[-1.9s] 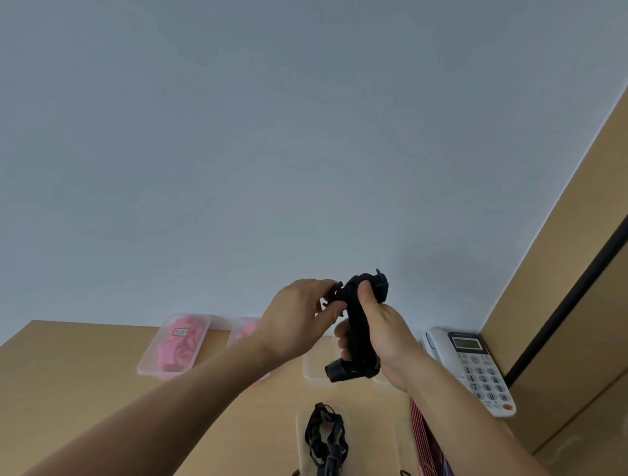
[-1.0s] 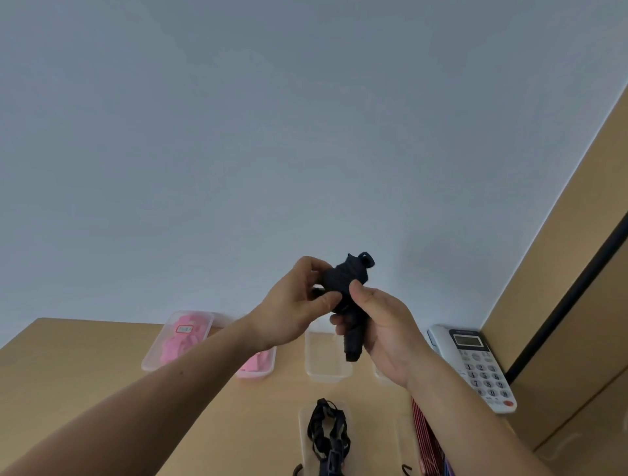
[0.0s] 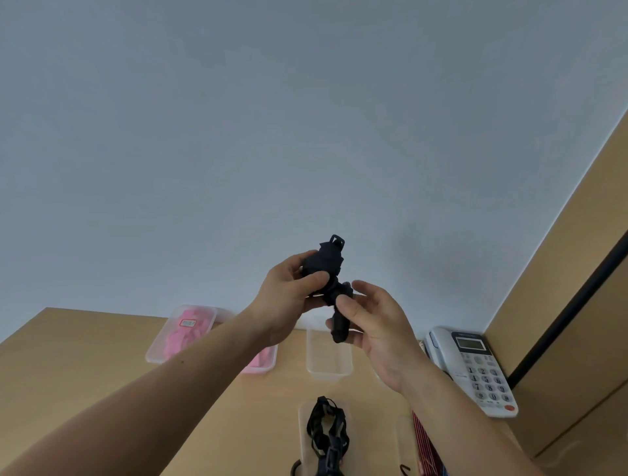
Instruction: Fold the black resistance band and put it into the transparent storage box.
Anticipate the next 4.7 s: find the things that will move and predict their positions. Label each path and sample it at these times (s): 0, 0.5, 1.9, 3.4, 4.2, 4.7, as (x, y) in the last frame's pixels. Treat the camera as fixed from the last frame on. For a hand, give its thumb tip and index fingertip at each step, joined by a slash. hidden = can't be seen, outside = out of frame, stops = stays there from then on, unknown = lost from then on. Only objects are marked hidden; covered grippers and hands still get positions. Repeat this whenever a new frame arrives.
black resistance band with hooks: (329, 275) (333, 276) (319, 257) (356, 320) (333, 282) (300, 296)
left hand: (323, 279)/(329, 259) (323, 272)/(338, 268) (312, 259)/(325, 247) (341, 340)/(349, 300) (324, 307)/(338, 274) (297, 278)/(321, 290)
right hand: (337, 298)/(346, 285) (338, 302)/(343, 292) (346, 295)/(348, 326) (362, 267)/(355, 285) (333, 295)/(355, 286) (323, 283)/(310, 283)

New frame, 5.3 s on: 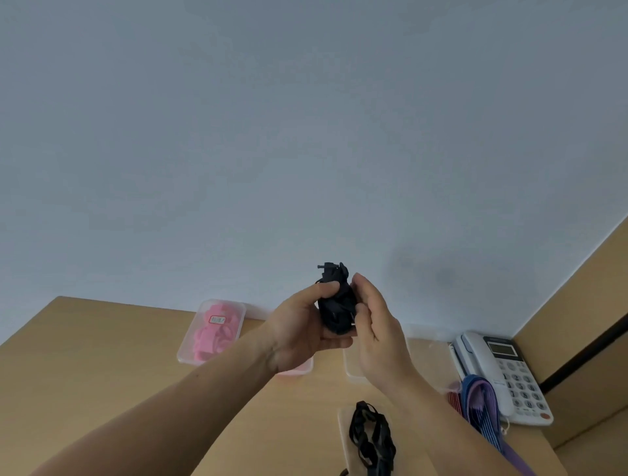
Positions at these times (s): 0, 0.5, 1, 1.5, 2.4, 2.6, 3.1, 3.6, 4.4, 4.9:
black resistance band with hooks: (337, 299) (349, 303) (373, 308) (362, 332) (357, 335) (356, 334) (358, 336) (361, 345) stops
black resistance band with hooks: (372, 439) (372, 439) (372, 439) (372, 439) (372, 439) (372, 439) (372, 439) (372, 439) (380, 440) (444, 353)
left hand: (339, 287)/(355, 294) (350, 304)/(365, 305) (373, 311)/(377, 320) (350, 336)/(339, 317) (344, 348)/(342, 338) (347, 340)/(343, 328) (349, 346)/(348, 324) (350, 353)/(351, 331) (381, 440)/(369, 441) (427, 291)/(423, 314)
right hand: (358, 306)/(351, 277) (335, 319)/(344, 303) (368, 321)/(367, 316) (365, 344)/(355, 332) (360, 344)/(352, 328) (363, 346)/(358, 329) (367, 354)/(363, 337) (380, 355)/(375, 340) (392, 408)/(398, 402) (464, 308)/(441, 312)

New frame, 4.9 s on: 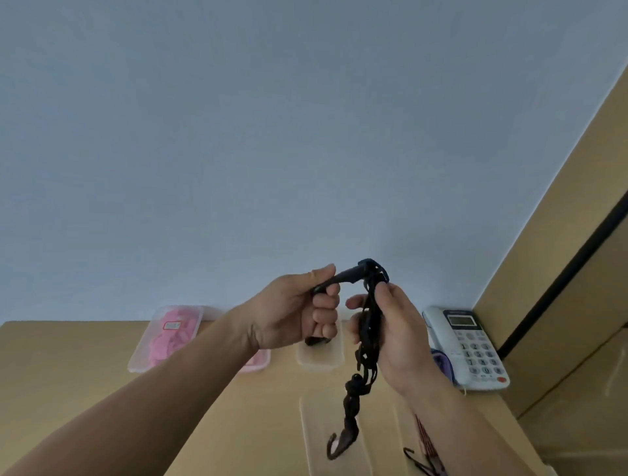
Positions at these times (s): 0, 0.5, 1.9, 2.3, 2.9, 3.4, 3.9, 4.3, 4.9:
black resistance band with hooks: (369, 329) (370, 325) (381, 323) (379, 314) (384, 311) (375, 317) (377, 284) (375, 284) (372, 310)
left hand: (338, 270)/(333, 292) (349, 289)/(337, 290) (349, 316)/(355, 302) (361, 285)/(354, 292) (356, 285)/(354, 268) (361, 285)/(354, 303) (317, 314)/(336, 303) (357, 274)/(375, 287) (339, 289)/(352, 266)
right hand: (379, 282)/(361, 289) (369, 274)/(354, 302) (370, 269)/(361, 294) (372, 262)/(355, 294) (380, 265)/(364, 286) (379, 270)/(354, 304) (367, 272)/(373, 310) (360, 286)/(365, 322) (373, 276)/(347, 304)

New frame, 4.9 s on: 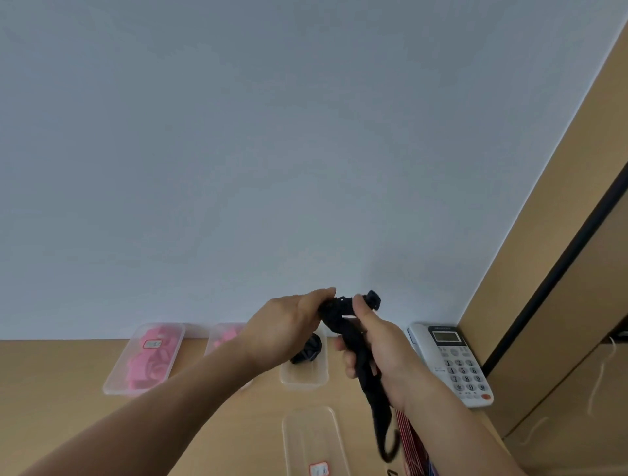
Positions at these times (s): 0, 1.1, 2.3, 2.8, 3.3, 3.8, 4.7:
black resistance band with hooks: (351, 329) (348, 309) (335, 304) (322, 295) (296, 317) (280, 322) (303, 359)
left hand: (317, 308)/(331, 285) (323, 322)/(336, 264) (323, 315)/(335, 296) (324, 308)/(314, 297) (295, 321)/(308, 322) (272, 329)/(284, 321) (287, 357)/(284, 330)
right hand: (350, 295)/(324, 323) (353, 289)/(334, 311) (334, 309)/(331, 306) (338, 303)/(344, 291) (309, 310)/(309, 307) (262, 341)/(277, 321) (305, 363)/(307, 350)

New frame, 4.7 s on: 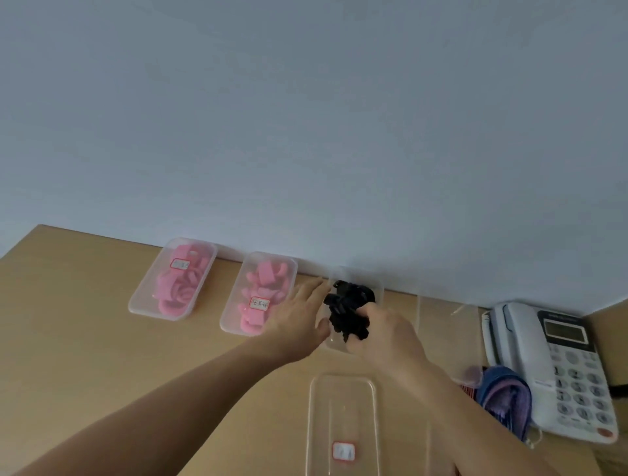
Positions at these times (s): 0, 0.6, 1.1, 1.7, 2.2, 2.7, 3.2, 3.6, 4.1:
black resistance band with hooks: (347, 318) (347, 329) (354, 327) (354, 329) (356, 335) stops
transparent box lid with label: (342, 429) (342, 429) (342, 429) (342, 429) (332, 437) (333, 449) (341, 383) (350, 313) (354, 313)
left hand: (327, 317)/(329, 281) (336, 325)/(346, 288) (348, 328)/(359, 300) (344, 315)/(357, 291) (303, 387)/(323, 355) (292, 406)/(309, 374) (316, 350)/(310, 359) (322, 296)/(321, 308) (324, 294)/(324, 301)
right hand: (348, 332)/(354, 312) (351, 344)/(354, 337) (357, 336)/(367, 304) (363, 328)/(369, 304) (322, 429)/(368, 393) (332, 440)/(378, 423) (371, 356)/(374, 353) (371, 297)/(377, 296) (380, 296)/(381, 296)

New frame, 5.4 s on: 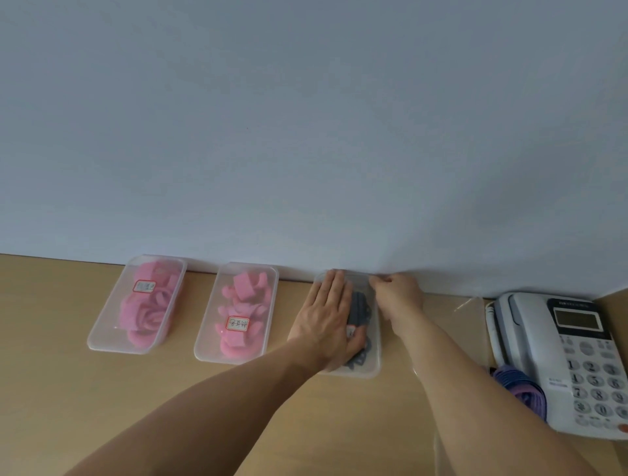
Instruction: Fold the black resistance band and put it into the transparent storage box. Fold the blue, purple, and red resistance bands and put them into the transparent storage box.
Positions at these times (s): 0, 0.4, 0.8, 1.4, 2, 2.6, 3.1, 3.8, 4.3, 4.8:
transparent box lid with label: (351, 326) (352, 326) (352, 328) (353, 328) (358, 336) (381, 386) stops
blue striped resistance band: (516, 386) (516, 386) (516, 386) (516, 386) (516, 386) (516, 386) (496, 416) outside outside outside
left hand: (365, 323)/(349, 277) (365, 323)/(352, 280) (364, 324)/(351, 280) (365, 324)/(356, 285) (357, 319)/(357, 275) (463, 464)/(458, 429) outside/(488, 440) outside outside unknown
right hand: (370, 277)/(373, 294) (373, 312)/(373, 326) (378, 341)/(377, 353) (366, 376)/(372, 374) (383, 371)/(387, 379) outside outside unknown

